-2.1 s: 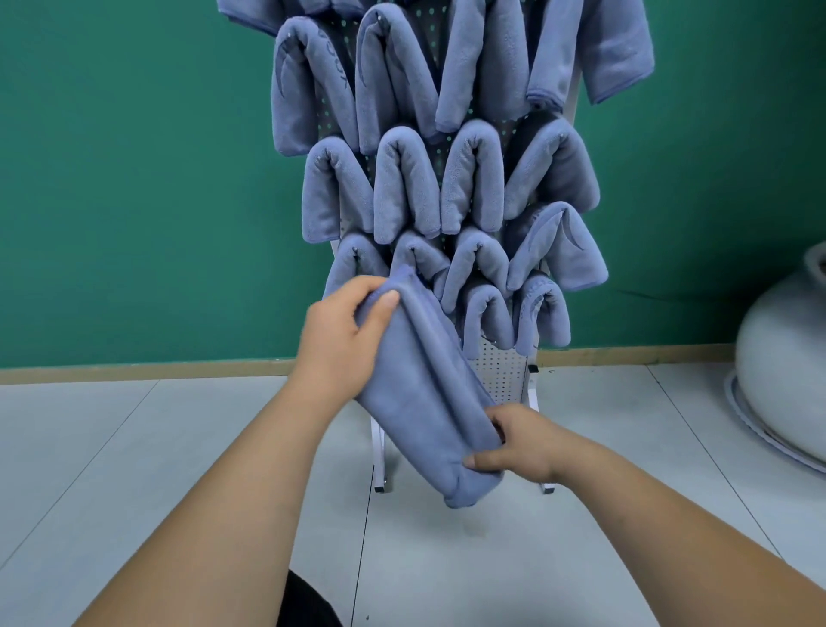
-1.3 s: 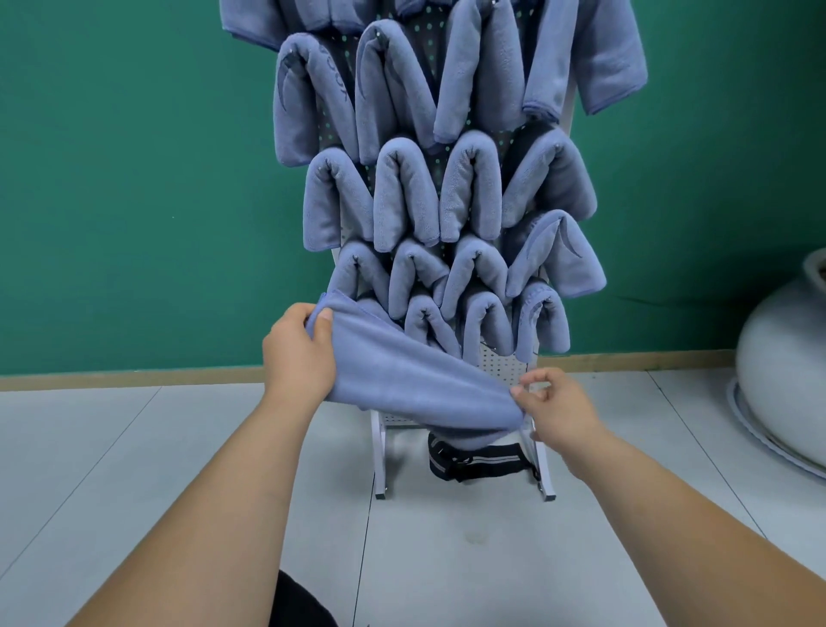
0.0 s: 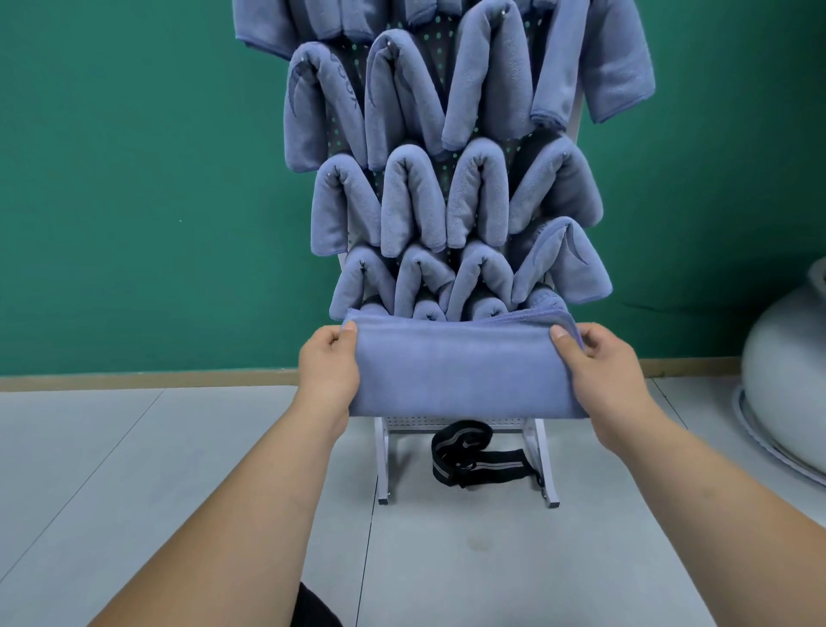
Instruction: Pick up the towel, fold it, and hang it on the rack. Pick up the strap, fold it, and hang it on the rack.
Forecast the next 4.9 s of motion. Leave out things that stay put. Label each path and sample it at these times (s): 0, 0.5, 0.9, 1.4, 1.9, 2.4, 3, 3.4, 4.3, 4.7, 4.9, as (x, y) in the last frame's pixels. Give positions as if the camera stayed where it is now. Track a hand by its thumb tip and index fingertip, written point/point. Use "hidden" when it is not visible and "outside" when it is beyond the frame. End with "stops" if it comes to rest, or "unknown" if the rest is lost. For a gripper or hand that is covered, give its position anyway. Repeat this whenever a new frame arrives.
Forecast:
blue towel: (465, 368) (477, 387) (480, 393) (481, 365) (477, 360) (453, 386) (416, 390) (426, 362) (431, 341) (432, 358) (433, 361)
left hand: (347, 322)/(358, 341) (373, 361)/(383, 340) (402, 389)/(405, 381) (384, 347)/(380, 352) (448, 386)/(437, 371) (448, 399)/(462, 373) (412, 417)/(413, 397) (419, 398)/(425, 379) (414, 357)/(420, 358) (428, 377)/(426, 388) (436, 403)/(432, 413)
right hand: (558, 327)/(553, 342) (566, 362)/(549, 344) (550, 401)/(544, 383) (559, 365)/(568, 359) (507, 369)/(525, 361) (479, 390)/(467, 364) (430, 402)/(434, 380) (452, 377)/(448, 365) (457, 350)/(458, 355) (451, 375)/(452, 370) (457, 400)/(455, 389)

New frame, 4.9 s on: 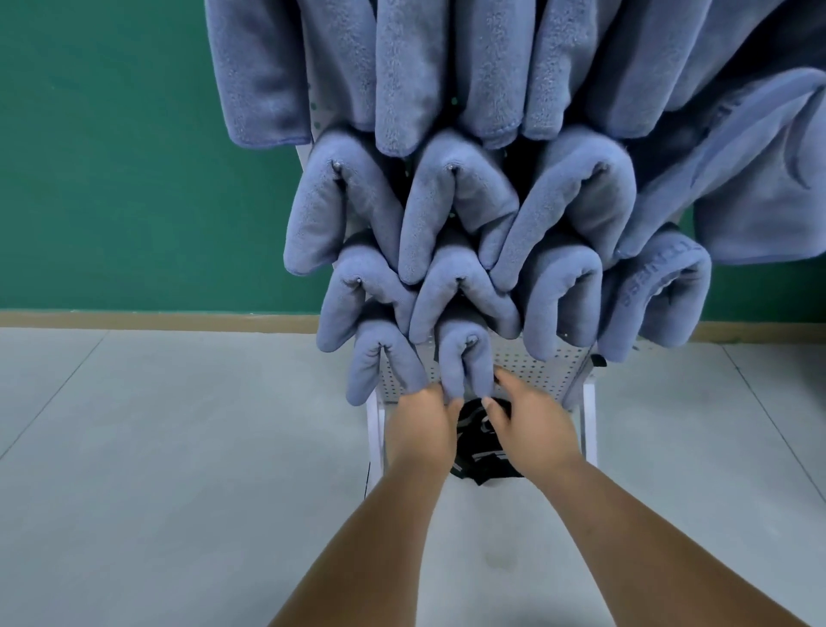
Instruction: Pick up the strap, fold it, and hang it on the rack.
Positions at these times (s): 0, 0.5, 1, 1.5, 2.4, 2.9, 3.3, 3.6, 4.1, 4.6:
black strap with gray stripes: (471, 427) (471, 427) (470, 427) (494, 441) (579, 486) (611, 462) (603, 437) (636, 432) (602, 434) (593, 431)
left hand: (455, 393)/(448, 406) (446, 505)/(435, 458) (426, 489)/(418, 446) (475, 476)/(484, 426) (679, 473)/(615, 403) (656, 448)/(646, 390) (585, 379)/(630, 372) (676, 406)/(655, 381) (635, 383)/(616, 370) (599, 331)/(618, 366)
right hand: (488, 394)/(485, 375) (513, 512)/(495, 467) (471, 486)/(459, 463) (504, 451)/(502, 433) (666, 579)/(673, 476) (718, 460)/(718, 400) (686, 436)/(689, 408) (721, 384)/(711, 373) (686, 430)/(671, 392) (695, 418)/(703, 390)

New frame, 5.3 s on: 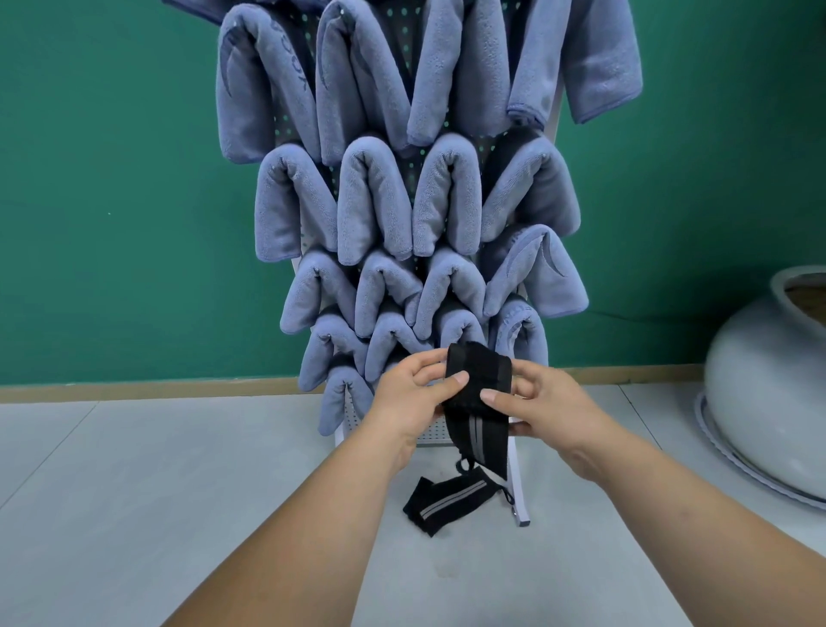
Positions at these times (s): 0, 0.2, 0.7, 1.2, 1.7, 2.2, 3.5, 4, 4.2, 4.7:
black strap with gray stripes: (479, 407) (482, 406) (475, 405) (477, 427) (491, 399) (490, 367) (467, 376) stops
left hand: (465, 373)/(456, 354) (467, 371)/(472, 391) (460, 383)/(468, 387) (466, 418)/(476, 407) (468, 413)/(465, 372) (449, 408)/(442, 365) stops
right hand: (484, 394)/(482, 365) (488, 389)/(493, 354) (514, 410)/(485, 395) (483, 416)/(484, 408) (500, 400)/(502, 400) (497, 367)/(500, 357) (474, 371)/(481, 377) (475, 372)/(482, 384) (473, 366)/(480, 381) (470, 365)/(480, 380)

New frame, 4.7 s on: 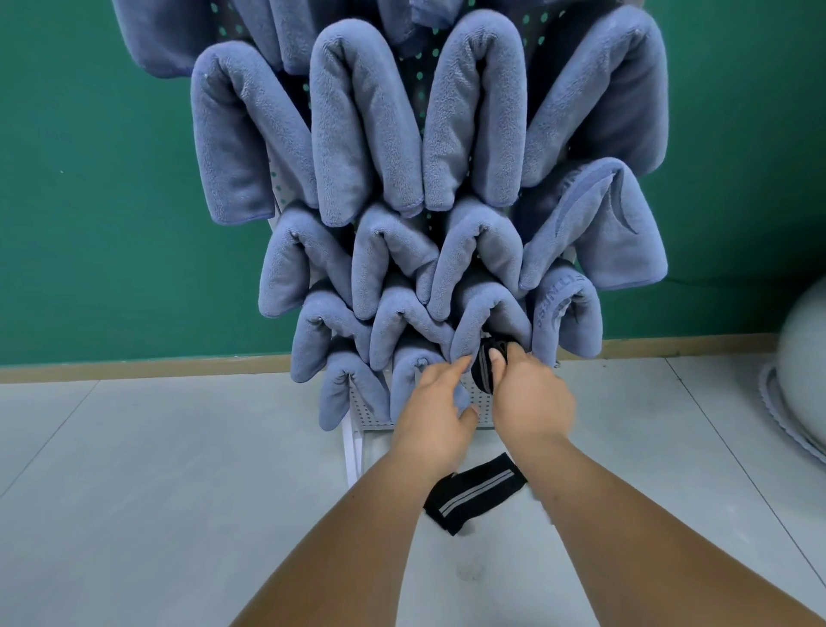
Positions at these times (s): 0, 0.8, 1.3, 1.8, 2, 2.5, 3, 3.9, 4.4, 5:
black strap with gray stripes: (475, 491) (475, 491) (475, 491) (452, 494) (461, 514) (497, 484) (551, 476) (513, 420) (526, 415) (505, 427)
left hand: (469, 406)/(468, 353) (441, 492)/(438, 456) (409, 516)/(400, 479) (434, 497)/(431, 455) (443, 485)/(438, 452) (478, 439)/(479, 438) (550, 450)/(537, 450) (520, 412)/(505, 365) (509, 395)/(508, 428) (501, 394)/(498, 386)
right hand: (500, 350)/(512, 366) (513, 517)/(506, 478) (440, 554)/(431, 517) (455, 482)/(443, 472) (479, 463)/(466, 458) (518, 496)/(495, 437) (594, 410)/(585, 401) (536, 426)/(557, 377) (544, 391)/(545, 348) (562, 427)/(522, 410)

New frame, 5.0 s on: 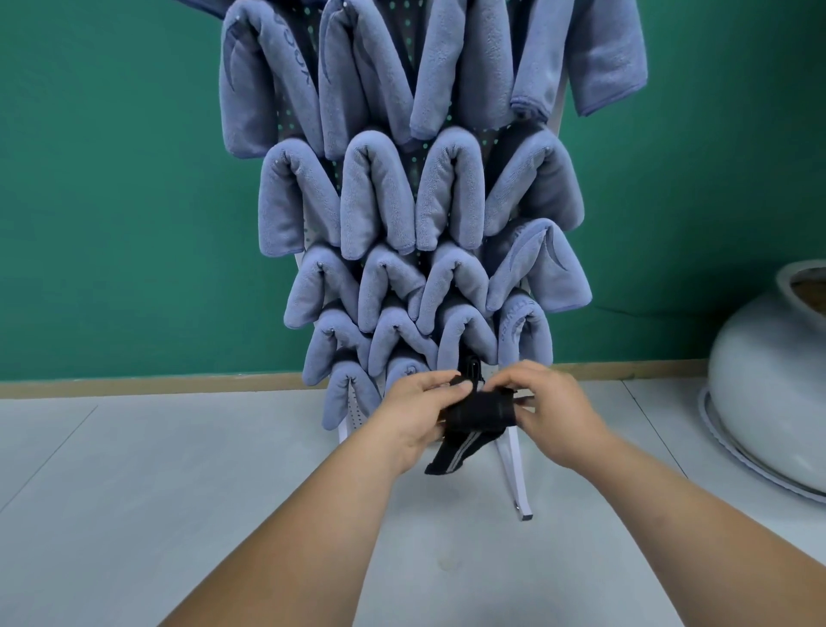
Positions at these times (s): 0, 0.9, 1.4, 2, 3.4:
black strap with gray stripes: (475, 416) (484, 384) (470, 405) (491, 418) (510, 383)
left hand: (469, 383)/(468, 380) (455, 363)/(465, 387) (455, 399)/(462, 381) (481, 398)/(470, 379) (494, 407)/(498, 356)
right hand: (515, 410)/(484, 394) (492, 387)/(499, 364) (504, 374)/(491, 362) (499, 411)/(502, 403) (513, 375)/(513, 367)

